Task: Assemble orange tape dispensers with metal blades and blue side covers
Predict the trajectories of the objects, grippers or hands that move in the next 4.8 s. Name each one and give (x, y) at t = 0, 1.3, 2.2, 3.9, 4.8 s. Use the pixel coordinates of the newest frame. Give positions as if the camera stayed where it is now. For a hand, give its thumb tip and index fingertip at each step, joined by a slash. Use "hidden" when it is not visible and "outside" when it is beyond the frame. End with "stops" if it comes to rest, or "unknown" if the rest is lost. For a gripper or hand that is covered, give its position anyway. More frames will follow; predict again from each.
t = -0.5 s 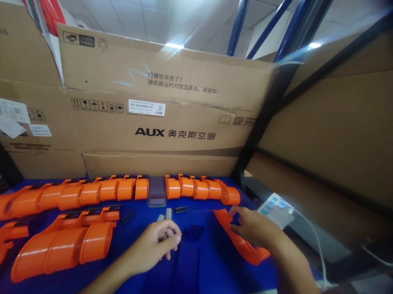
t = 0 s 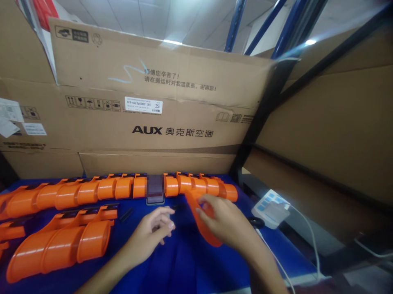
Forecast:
orange tape dispenser: (204, 220) (149, 229) (152, 228) hidden (163, 240)
metal blade: hidden (163, 216) (169, 188) hidden hidden
black blade guard clip: (179, 208) hidden hidden hidden (165, 199)
left hand: (173, 222)/(174, 212) (151, 197)/(157, 219) (149, 196)/(152, 215) unknown
right hand: (198, 207)/(198, 204) (167, 215)/(170, 216) (174, 185)/(173, 187) (180, 200)/(179, 204) (171, 202)/(164, 195)

